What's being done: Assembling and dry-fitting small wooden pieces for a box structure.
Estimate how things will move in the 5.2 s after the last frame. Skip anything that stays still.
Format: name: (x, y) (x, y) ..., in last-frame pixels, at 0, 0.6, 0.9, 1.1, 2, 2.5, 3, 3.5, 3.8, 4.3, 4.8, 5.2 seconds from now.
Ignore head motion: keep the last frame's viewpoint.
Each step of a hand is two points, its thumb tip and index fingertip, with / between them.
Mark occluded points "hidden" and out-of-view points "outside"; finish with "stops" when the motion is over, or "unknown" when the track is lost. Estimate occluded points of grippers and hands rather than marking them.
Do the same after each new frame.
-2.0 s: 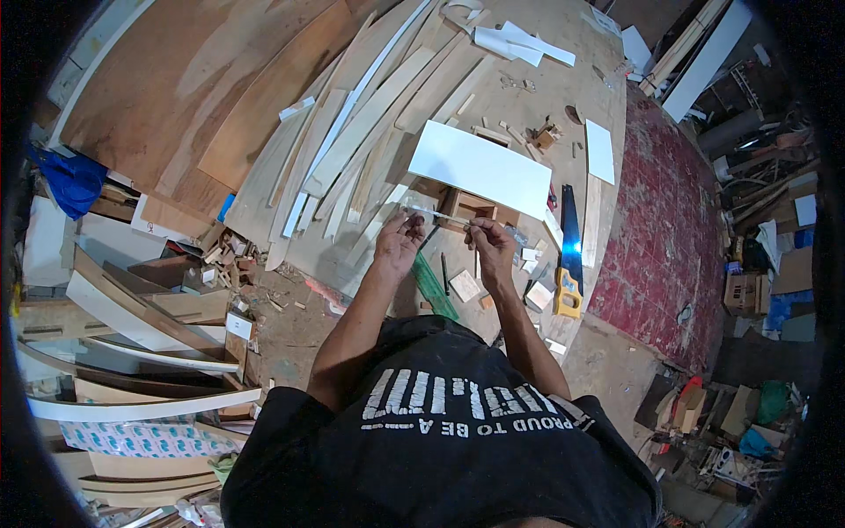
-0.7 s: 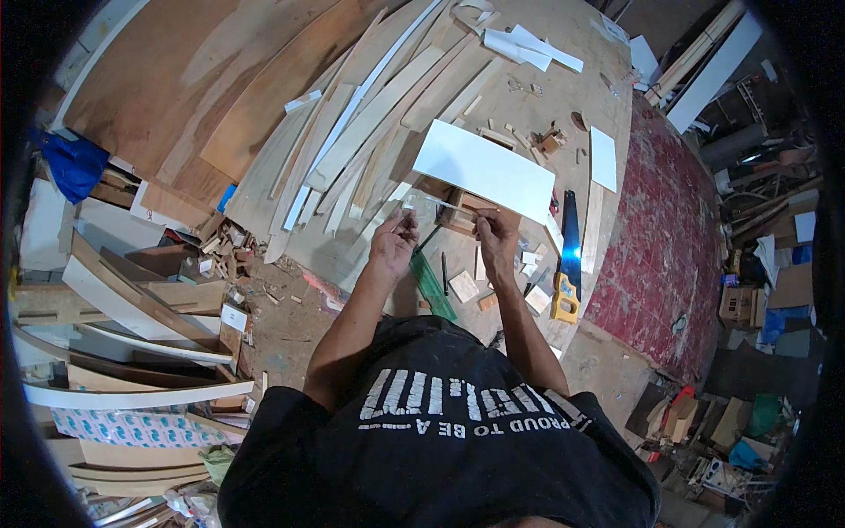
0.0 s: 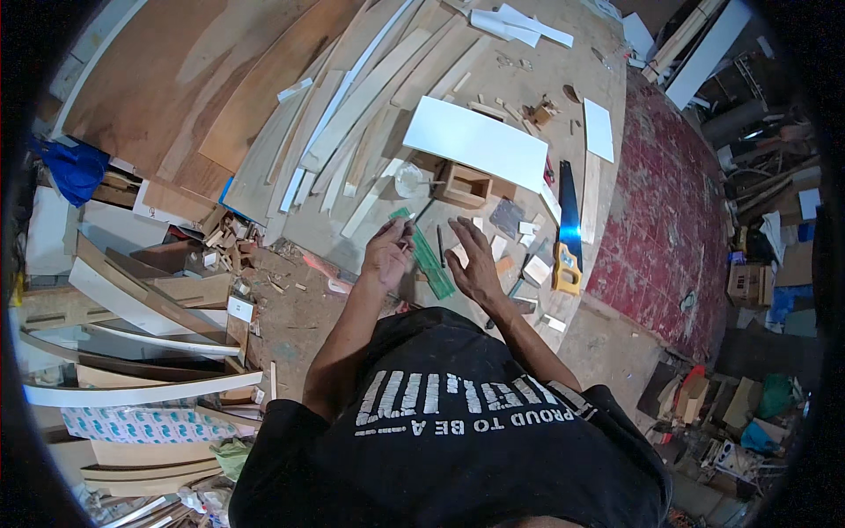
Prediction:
tiny wooden end piece: (408, 228) (501, 260) (529, 274) (538, 280) (536, 268) (531, 270) (476, 265) (343, 279) (330, 261) (396, 235) (532, 321) (569, 333)
left hand: (396, 221)/(401, 219) (492, 265)/(500, 257) (524, 279)/(526, 271) (536, 285)/(540, 278) (530, 268)/(533, 263) (521, 273)/(525, 268) (462, 267)/(467, 263) (335, 294)/(336, 282) (320, 272)/(323, 264) (398, 243)/(388, 216) (530, 329)/(541, 298) (537, 338)/(544, 316)
right hand: (449, 249)/(452, 217) (510, 297)/(523, 262) (533, 310)/(547, 277) (543, 314)/(554, 282) (537, 310)/(549, 273) (532, 316)/(544, 280) (497, 291)/(503, 257) (418, 195)/(412, 177) (410, 192)/(409, 186) (432, 230)/(433, 219) (532, 334)/(538, 324) (563, 340)/(569, 329)

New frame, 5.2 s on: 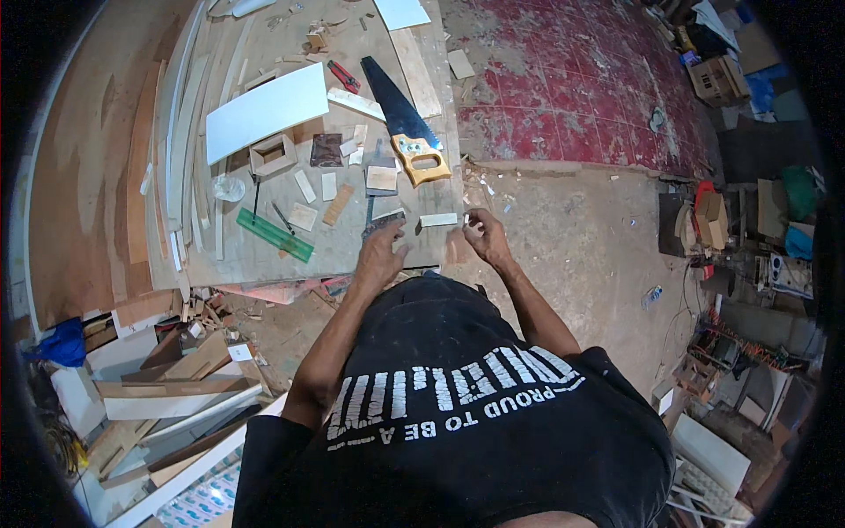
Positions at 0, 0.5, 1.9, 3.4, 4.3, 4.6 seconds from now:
tiny wooden end piece: (466, 219) (456, 220) (450, 217) (333, 140) (342, 145) (343, 145)
narrow wooden strip assembly: (438, 219) (438, 219) (438, 219) (327, 123) (335, 124) (335, 124)
left hand: (409, 249)/(403, 222) (383, 265)/(376, 248) (366, 273)/(358, 256) (317, 148)/(330, 137) (327, 152)/(337, 137) (326, 151)/(339, 140)
right hand: (463, 230)/(464, 214) (457, 226)/(456, 215) (454, 225)/(450, 205) (350, 157)/(328, 125) (357, 161)/(334, 130) (359, 163)/(333, 133)

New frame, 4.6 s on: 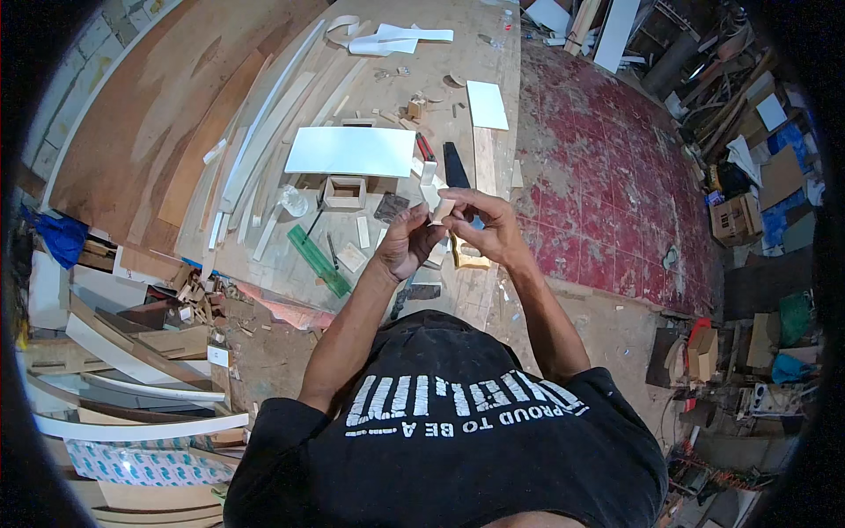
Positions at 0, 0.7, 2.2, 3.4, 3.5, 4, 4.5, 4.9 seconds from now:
tiny wooden end piece: (444, 209) (449, 208) (446, 208) (454, 207) (453, 207) (447, 200) (454, 215) (473, 268)
narrow wooden strip assembly: (429, 190) (436, 188) (425, 193) (421, 198) (420, 198) (417, 195) (424, 209) (446, 260)
left hand: (421, 208)/(433, 203) (425, 205)/(442, 201) (422, 209)/(433, 188) (424, 213)/(427, 190) (423, 213)/(427, 191) (414, 205)/(424, 196) (427, 221)/(432, 208) (445, 274)/(449, 255)
right hand: (449, 227)/(441, 196) (450, 224)/(448, 185) (446, 229)/(475, 179) (447, 221)/(455, 205) (446, 223)/(457, 200) (463, 221)/(464, 201) (455, 239)/(464, 210) (461, 279)/(471, 245)

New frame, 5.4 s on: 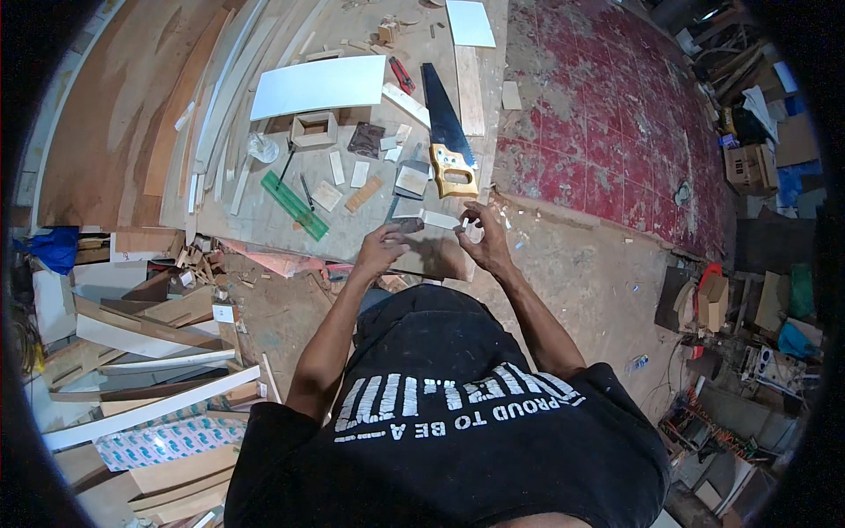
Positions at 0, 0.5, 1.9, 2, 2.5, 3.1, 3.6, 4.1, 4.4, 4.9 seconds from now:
tiny wooden end piece: (463, 224) (451, 237) hidden hidden hidden hidden hidden hidden hidden hidden
narrow wooden strip assembly: (441, 220) (433, 236) stops
small rectangular wooden block: (359, 174) (359, 174) (364, 167) (362, 166) (405, 231) (416, 238) stops
square wooden block: (412, 180) (412, 180) (401, 167) (399, 165) (486, 222) (459, 235) stops
left hand: (407, 247)/(403, 228) (372, 274)/(368, 257) (371, 182)/(360, 176) (368, 181)/(357, 176) (406, 245)/(402, 241) (411, 248)/(409, 242) (419, 255)/(412, 239) (423, 248)/(412, 242) stops
right hand: (460, 233)/(466, 203) (453, 245)/(454, 216) (420, 195)/(420, 180) (418, 192)/(419, 177) (487, 236)/(482, 238) (461, 251)/(459, 250) (444, 253)/(455, 247) (442, 248)/(455, 248) stops

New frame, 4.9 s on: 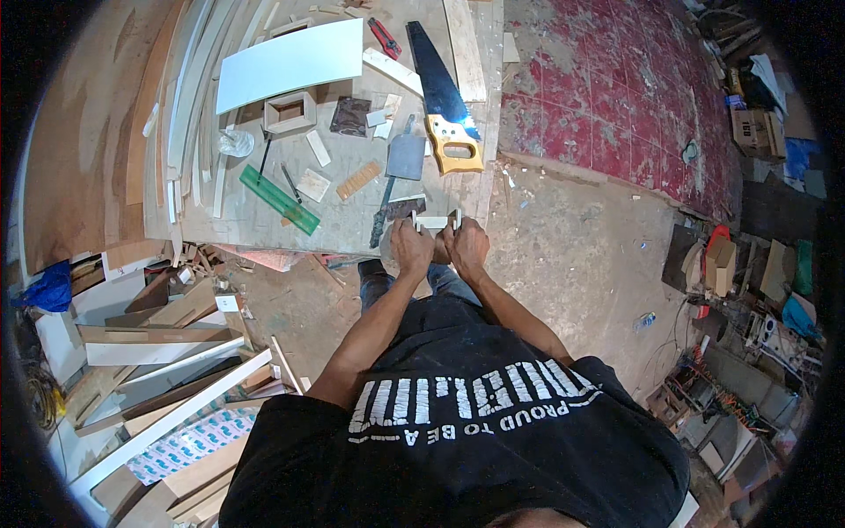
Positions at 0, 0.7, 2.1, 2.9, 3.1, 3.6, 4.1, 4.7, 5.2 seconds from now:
left hand: (421, 227)/(412, 225) (421, 226)/(416, 226) (417, 224)/(411, 221) (418, 223)/(412, 222) (419, 223)/(413, 223) (419, 222)/(413, 226) (424, 230)/(404, 208) (427, 237)/(407, 203) (430, 240)/(421, 209)
right hand: (447, 226)/(460, 227) (450, 224)/(461, 227) (453, 223)/(460, 229) (453, 223)/(458, 227) (451, 224)/(457, 225) (454, 224)/(459, 216) (453, 239)/(459, 206) (455, 230)/(457, 215) (460, 229)/(459, 215)

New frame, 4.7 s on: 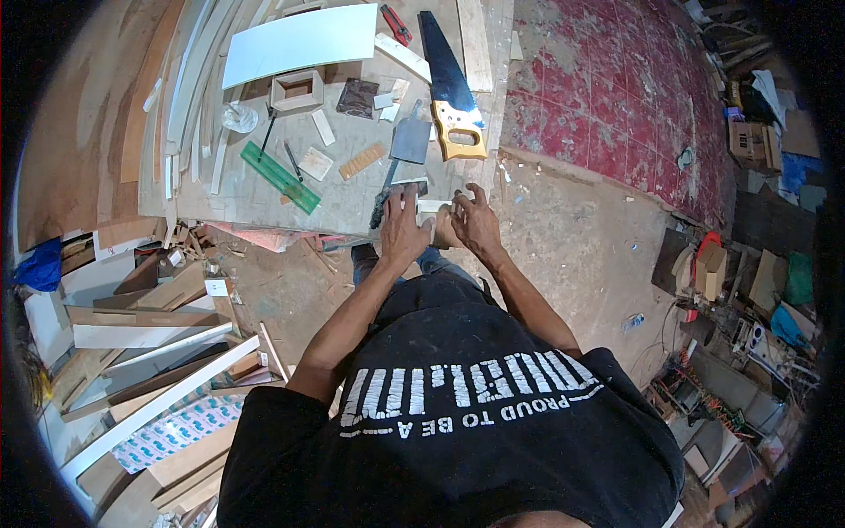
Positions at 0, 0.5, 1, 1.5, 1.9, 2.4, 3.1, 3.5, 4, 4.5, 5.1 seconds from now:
square wooden block: (457, 203) (462, 203) (459, 204) (464, 205) (461, 204) (457, 207) (456, 206) (456, 206) (456, 207) (462, 207) (462, 179)
left hand: (428, 220)/(410, 186) (431, 223)/(423, 192) (426, 225)/(409, 190) (432, 218)/(429, 191) (443, 212)/(443, 207) (444, 212)/(442, 209) (443, 218)/(444, 213) (451, 207)/(446, 207) (447, 211)/(447, 207) (444, 206)/(445, 203) (446, 207)/(441, 199)
right hand: (455, 216)/(458, 200) (460, 215)/(460, 201) (461, 222)/(465, 189) (463, 217)/(475, 185) (458, 217)/(469, 192) (458, 221)/(463, 201) (458, 222)/(461, 206) (458, 222)/(460, 206) (460, 223)/(462, 202) (469, 220)/(471, 202) (462, 212)/(459, 193)

